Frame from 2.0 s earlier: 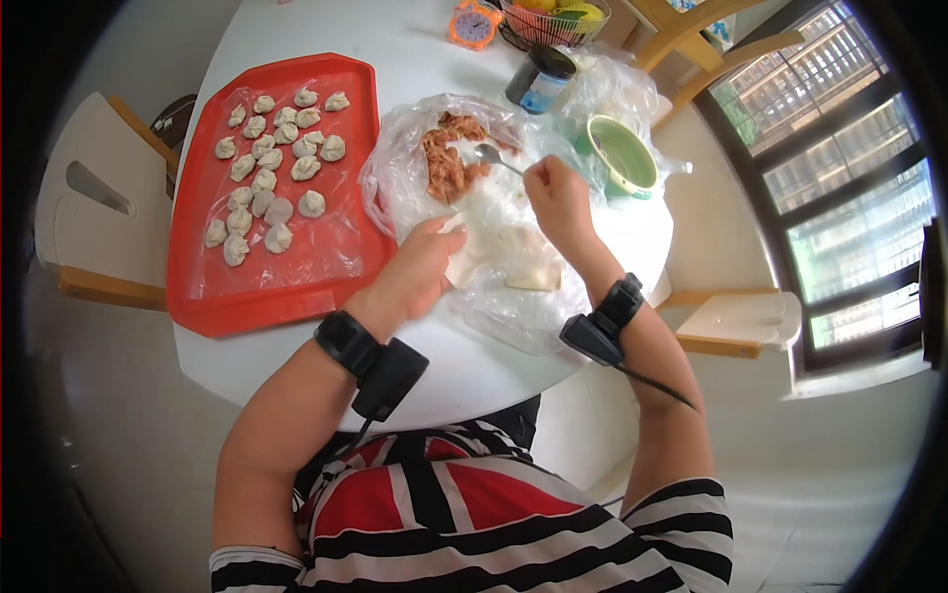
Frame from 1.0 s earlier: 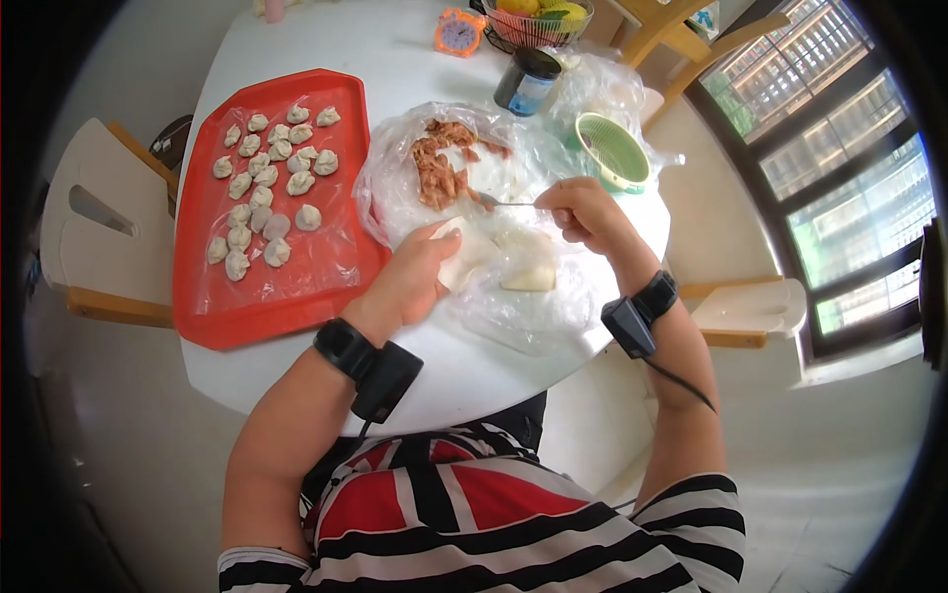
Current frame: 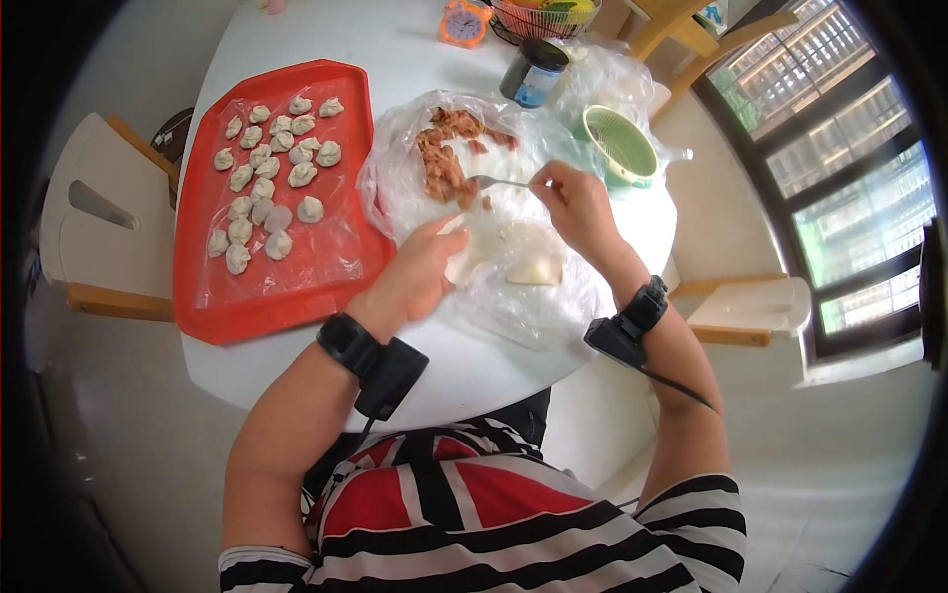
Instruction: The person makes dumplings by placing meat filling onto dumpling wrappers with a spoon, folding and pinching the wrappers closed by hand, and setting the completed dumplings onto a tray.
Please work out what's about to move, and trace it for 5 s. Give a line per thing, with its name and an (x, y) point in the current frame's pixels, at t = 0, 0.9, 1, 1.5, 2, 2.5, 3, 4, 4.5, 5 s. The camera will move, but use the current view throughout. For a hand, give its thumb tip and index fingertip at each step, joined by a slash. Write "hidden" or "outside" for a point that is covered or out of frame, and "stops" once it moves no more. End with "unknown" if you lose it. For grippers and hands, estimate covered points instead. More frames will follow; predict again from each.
small metal spoon: (515, 184) (507, 196) (514, 190) (508, 216) (538, 197) (529, 221) (512, 230) (510, 182) (483, 205) (509, 179)
dumpling wrapper: (467, 249) (468, 237) (467, 233) (458, 228) (464, 249) (467, 251) (460, 239) (472, 253) (471, 249) (466, 241)
left hand: (469, 226)/(488, 214) (463, 217)/(479, 198) (457, 208)/(476, 192) (436, 194)/(467, 190) (460, 216)/(484, 216) (463, 218)/(484, 219) (439, 192)/(482, 201) (476, 227)/(492, 223) (478, 228)/(493, 225) (455, 206)/(482, 207)
right hand: (540, 187)/(542, 184) (530, 190)/(525, 194) (539, 186)/(534, 191) (537, 226)/(539, 223) (557, 204)/(563, 201) (551, 218)/(549, 224) (542, 241)/(543, 235) (540, 188)/(542, 185) (508, 200)/(505, 207) (536, 181)/(537, 191)

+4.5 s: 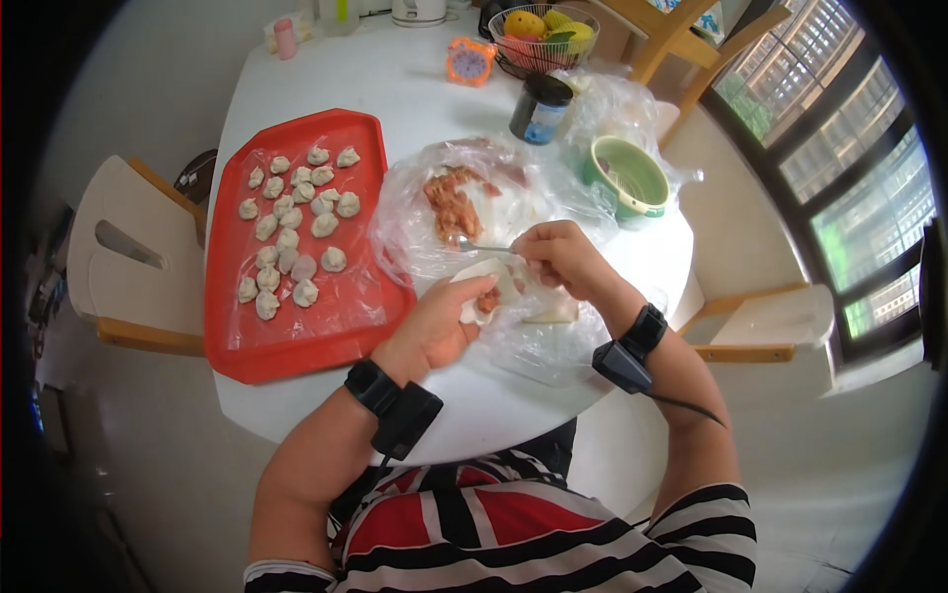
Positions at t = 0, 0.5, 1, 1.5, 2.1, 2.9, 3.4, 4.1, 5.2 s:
small metal spoon: (496, 249) (519, 223) (519, 214) (518, 220) (522, 212) (525, 212) (522, 261) (545, 237) hidden
dumpling wrapper: (486, 294) (481, 285) (480, 285) (479, 286) (478, 285) (472, 279) (466, 270) (466, 267) (462, 277)
left hand: (491, 274)/(507, 269) (468, 253)/(495, 252) (472, 256)/(491, 252) (471, 256)/(491, 254) (470, 256)/(490, 253) (455, 245)/(485, 243) (447, 246)/(475, 237) (444, 240)/(472, 232) (438, 228)/(477, 231)
right hand: (520, 244)/(518, 250) (545, 224)/(547, 233) (544, 215)/(541, 210) (559, 230)/(543, 222) (553, 212)/(549, 209) (558, 211)/(562, 211) (562, 273)/(556, 266) (577, 260)/(575, 254) (487, 284)/(481, 278)

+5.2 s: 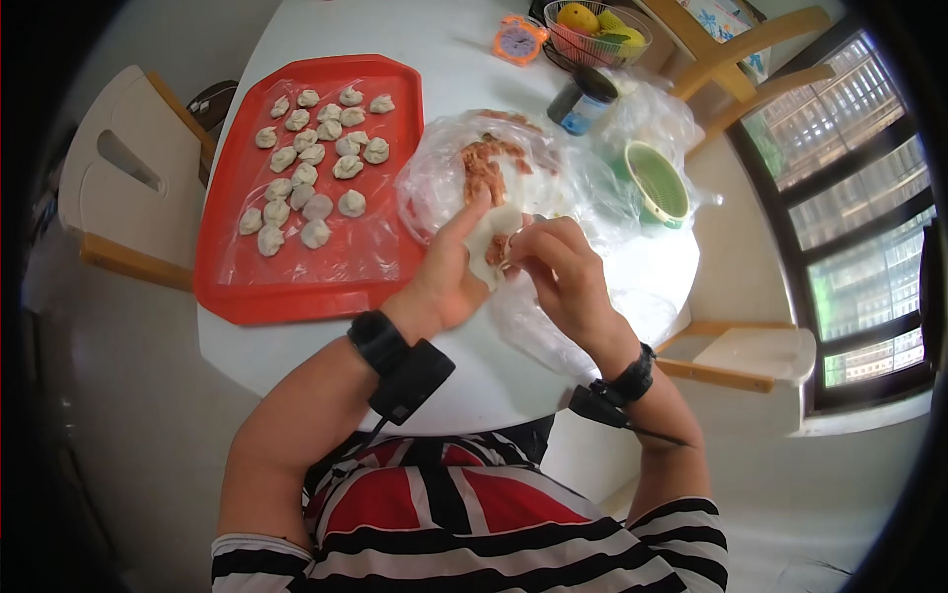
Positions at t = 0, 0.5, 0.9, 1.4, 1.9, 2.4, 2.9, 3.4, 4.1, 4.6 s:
dumpling wrapper: (495, 245) (496, 266) (501, 266) (530, 236) (508, 217) (497, 213) (500, 224) (526, 213) (515, 225) (516, 215)
left hand: (479, 191)/(517, 202) (489, 188)/(527, 205) (499, 192)/(545, 215) (522, 224)/(533, 221) (507, 212)/(516, 210) (487, 208)/(491, 191) (509, 225)/(502, 195) (505, 213)/(509, 195) (517, 229)/(504, 212) (508, 221)/(503, 184)
right hand: (521, 256)/(519, 249) (510, 260)/(506, 250) (512, 245)/(513, 236) (560, 211)/(562, 189) (532, 220)/(532, 214) (509, 209)/(510, 197) (523, 216)/(527, 214) (541, 205)/(544, 206) (521, 217)/(527, 218) (528, 210)/(527, 210)

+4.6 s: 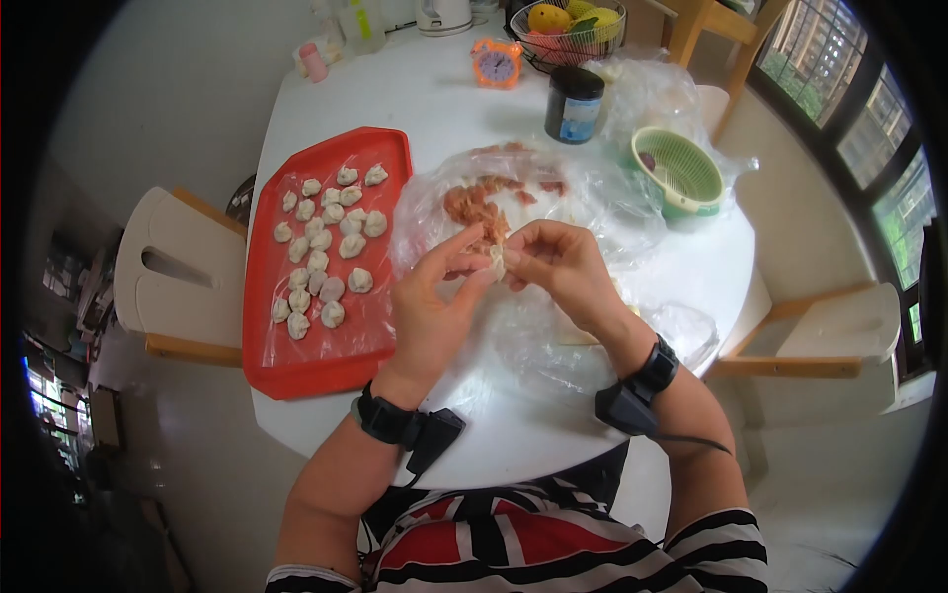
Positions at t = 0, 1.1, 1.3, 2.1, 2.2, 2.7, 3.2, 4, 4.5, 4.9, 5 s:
dumpling wrapper: (496, 261) (487, 262) (492, 259) (482, 268) (478, 269) (476, 270) (477, 267) (501, 270) (494, 265) stops
left hand: (489, 270)/(474, 233) (482, 267)/(486, 257) (481, 268)/(483, 257) (478, 261)/(476, 245) (474, 259)/(474, 244) (483, 259)/(485, 242) (487, 264)/(484, 238) (492, 282)/(496, 256) (492, 278)/(490, 247) (475, 269)/(454, 220) (493, 276)/(480, 238)
right hand: (507, 252)/(509, 251) (493, 281)/(480, 260) (503, 275)/(504, 266) (492, 266)/(494, 255) (495, 277)/(494, 249) (513, 274)/(512, 260) (504, 264)/(510, 255) (517, 268)/(513, 255) (495, 263)/(499, 258) (509, 255)/(505, 245) (516, 259)/(514, 252)

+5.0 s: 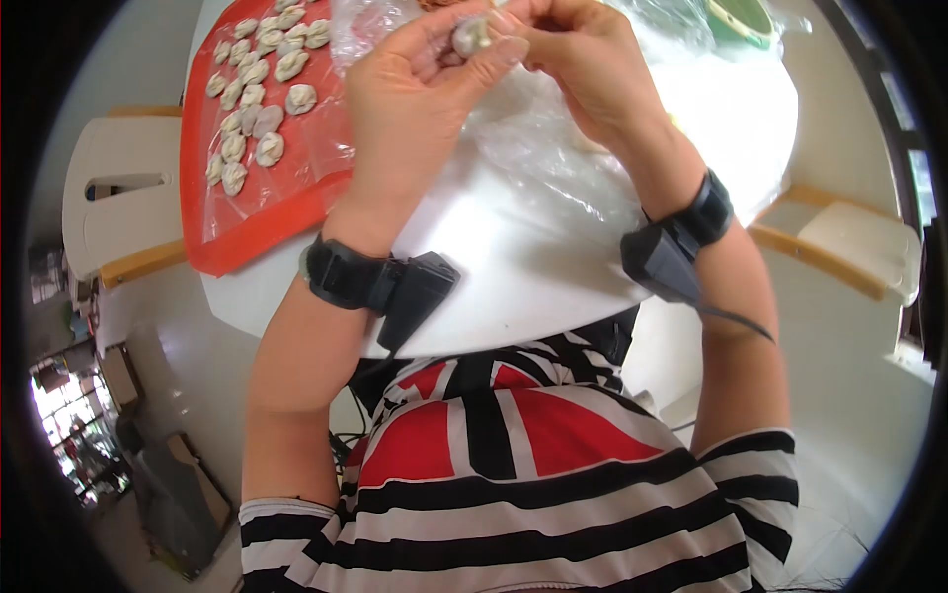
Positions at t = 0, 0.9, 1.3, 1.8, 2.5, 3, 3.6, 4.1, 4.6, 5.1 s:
small metal spoon: (646, 83) (646, 83) (646, 83) (646, 83) (646, 83) (646, 83) (646, 83) (600, 71) (598, 67) (626, 68)
dumpling wrapper: (472, 37) (254, 21) (212, 34) outside (321, 3) stops
left hand: (477, 36)/outside (255, 19)/outside (217, 30)/(227, 12) outside (323, 0)/outside outside outside (566, 159)/(554, 102) (511, 77)/(529, 55) (525, 124)/(543, 70)
right hand: (513, 34)/(509, 28) outside (492, 23)/(496, 27) (490, 34)/(496, 33) (483, 32)/(487, 25) (492, 23)/(497, 14) (656, 12)/(643, 17) (657, 136)/(660, 120) (648, 104)/(644, 79) (684, 105)/(678, 91)

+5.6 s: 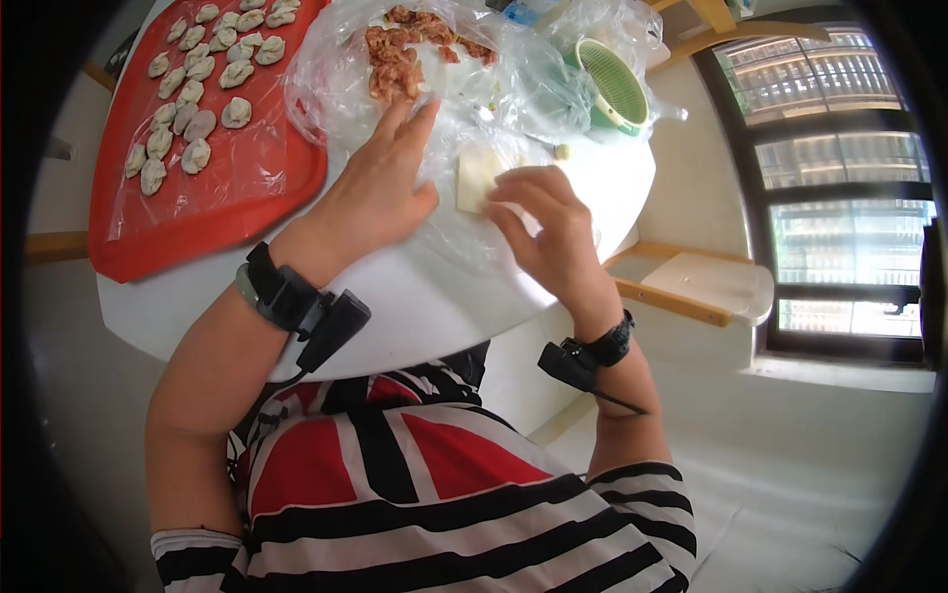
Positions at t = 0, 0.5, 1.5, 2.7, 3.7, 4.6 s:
dumpling wrapper: (478, 179) (479, 183) (495, 179) (477, 186) (465, 195) (465, 198)
left hand: (421, 171)/(431, 96) (421, 180)/(438, 107) (420, 179)/(440, 110) (463, 163)/(476, 155) (461, 125)/(491, 164) (464, 135)/(495, 170)
right hand: (496, 209)/(499, 192) (482, 212)/(491, 192) (516, 179)/(516, 179) (528, 163)/(537, 150) (476, 178)/(482, 177) (478, 183)/(479, 181)

